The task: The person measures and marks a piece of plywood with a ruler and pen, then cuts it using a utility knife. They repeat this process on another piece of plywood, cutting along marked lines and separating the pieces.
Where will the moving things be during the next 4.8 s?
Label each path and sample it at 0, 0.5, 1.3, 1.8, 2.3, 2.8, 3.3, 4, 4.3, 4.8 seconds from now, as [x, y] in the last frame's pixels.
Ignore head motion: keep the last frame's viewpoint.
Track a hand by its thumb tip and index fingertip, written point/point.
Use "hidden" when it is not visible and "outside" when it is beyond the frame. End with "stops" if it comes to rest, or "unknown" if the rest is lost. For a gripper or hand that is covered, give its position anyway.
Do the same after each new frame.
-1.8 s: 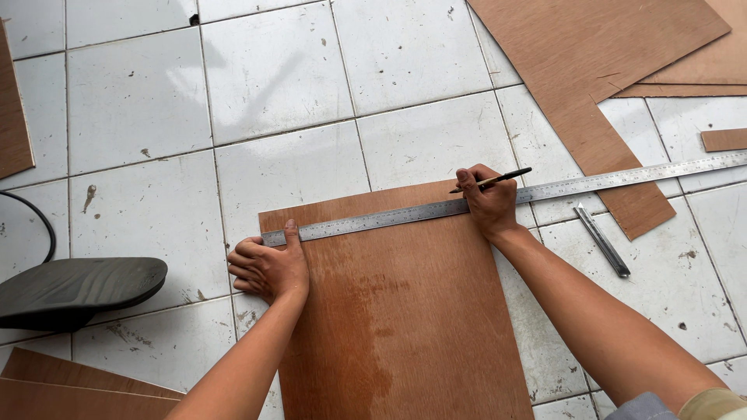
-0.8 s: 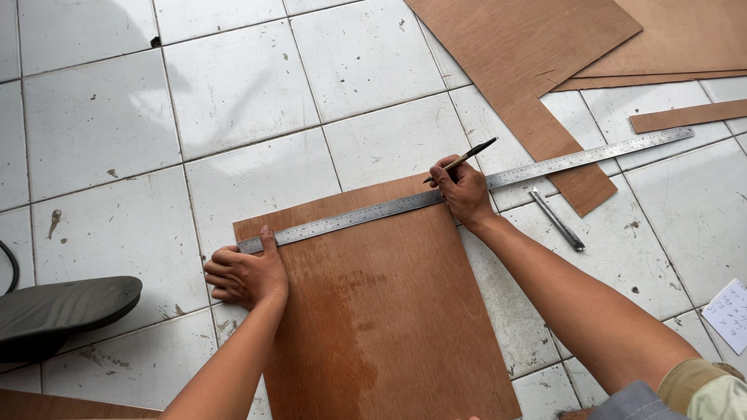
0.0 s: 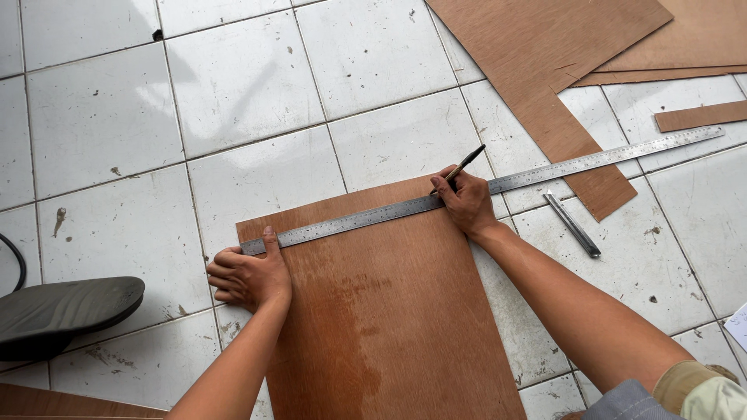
long steel ruler: [495, 186] [489, 188] [505, 208] [450, 160] [476, 192] [489, 202] [471, 185] [467, 174] [471, 168] [462, 165]
black-capped ballpoint pen: [459, 169] [501, 154] [507, 185] [455, 169] [531, 184] [634, 243] [649, 246] stops
rectangular plywood piece with dark stain: [376, 315] [376, 315] [374, 306] [404, 249] [410, 258] [420, 263] stops
left hand: [272, 232]/[236, 253] [271, 232]/[235, 255] [441, 387]/[449, 303] [484, 295]/[451, 221] [491, 294]/[462, 231] [505, 295]/[485, 241] [459, 295]/[448, 245] [429, 194]/[433, 156] [436, 190]/[439, 150] [419, 189]/[431, 150]
right hand: [433, 175]/[434, 182] [474, 147]/[464, 150] [487, 191]/[493, 192] [461, 161]/[459, 154] [532, 208]/[545, 227] [579, 249]/[586, 246] [507, 247]/[491, 209] [534, 268]/[524, 231] [576, 310]/[586, 274] [599, 340]/[613, 325]

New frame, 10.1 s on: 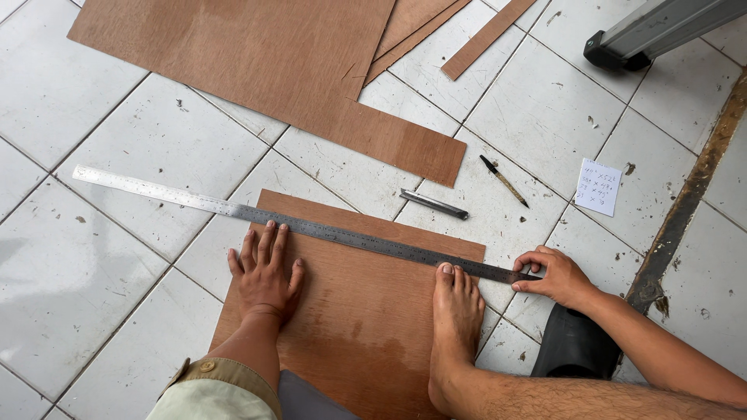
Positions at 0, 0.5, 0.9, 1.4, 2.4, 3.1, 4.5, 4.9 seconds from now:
metal utility knife: [434, 204] [434, 204] [434, 204] [433, 204] [386, 219] [374, 233] [383, 219] [354, 212]
right hand: [514, 290]/[518, 272] [582, 207]/[590, 201] [493, 211]/[493, 203] [435, 213]/[434, 199] [392, 260]/[374, 204] [393, 247]/[374, 232] [377, 223]/[369, 229] [347, 215]/[341, 212]

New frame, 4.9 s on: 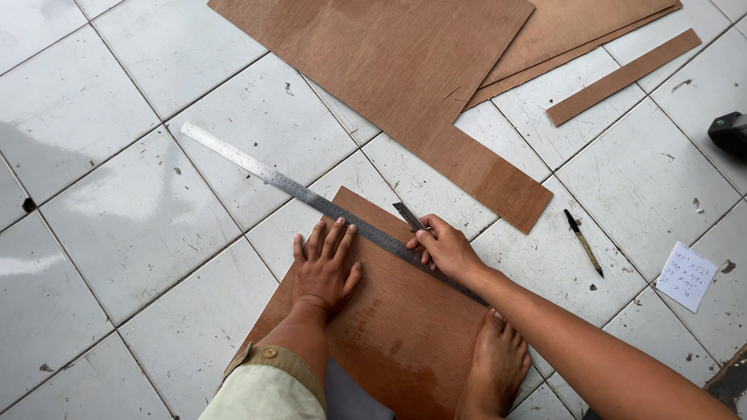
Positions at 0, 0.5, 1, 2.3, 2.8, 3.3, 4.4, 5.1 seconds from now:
metal utility knife: [418, 229] [366, 211] [360, 213] [364, 212] [364, 214] [374, 220] [472, 275] [543, 316]
right hand: [419, 234]/[411, 229] [367, 215]/[368, 216] [360, 215]/[365, 216] [361, 214]/[365, 216] [359, 213]/[361, 214] [371, 217]/[379, 229] [467, 275]/[476, 283] [536, 316]/[551, 324]

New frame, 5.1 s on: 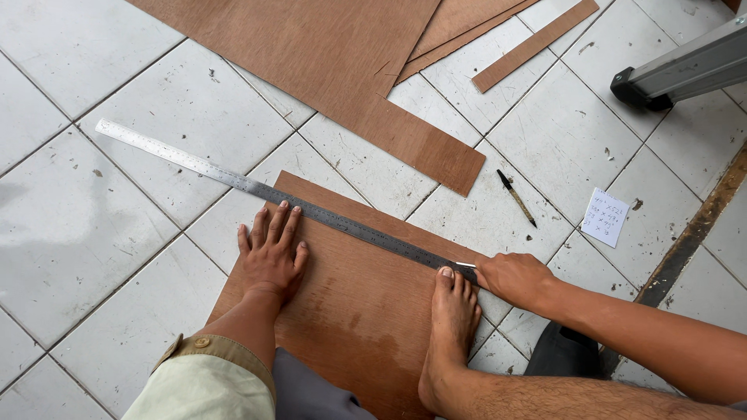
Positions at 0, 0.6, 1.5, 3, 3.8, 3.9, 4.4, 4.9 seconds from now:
metal utility knife: [488, 271] [552, 292] [301, 188] [307, 196] [312, 196] [312, 197] [333, 205] [408, 235]
right hand: [480, 271]/[495, 276] [546, 297]/[560, 302] [292, 190]/[306, 198] [305, 196]/[318, 205] [307, 198]/[323, 206] [306, 196]/[323, 205] [329, 205]/[345, 214] [404, 238]/[415, 244]

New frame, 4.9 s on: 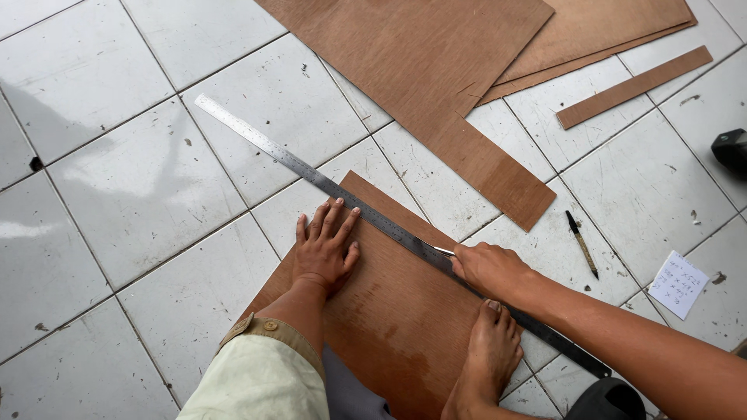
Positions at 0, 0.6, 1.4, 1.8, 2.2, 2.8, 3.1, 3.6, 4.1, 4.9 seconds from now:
long steel ruler: [371, 215] [371, 215] [371, 215] [371, 215] [371, 215] [371, 215] [371, 215] [371, 215] [371, 215] [383, 165]
metal utility knife: [461, 255] [587, 346] [507, 267] [391, 202] [365, 188] [373, 198] [420, 228] [559, 325] [568, 313] [495, 223]
rectangular plywood piece with dark stain: [377, 301] [377, 301] [377, 301] [377, 301] [377, 301] [377, 301] [377, 301] [377, 301] [377, 301] [392, 274]
left hand: [353, 245]/[357, 210] [354, 243]/[355, 208] [354, 243]/[357, 207] [356, 245]/[358, 208] [357, 247]/[358, 209] [355, 245]/[358, 209] [354, 244]/[358, 209] [353, 241]/[357, 208] [359, 228]/[354, 198] [334, 381]/[322, 363]
right hand: [457, 258]/[466, 265] [578, 348]/[599, 355] [491, 262]/[496, 278] [391, 205]/[391, 211] [359, 187]/[365, 193] [375, 197]/[385, 211] [418, 229]/[428, 244] [553, 326]/[563, 332] [550, 321]/[566, 326] [480, 239]/[498, 233]

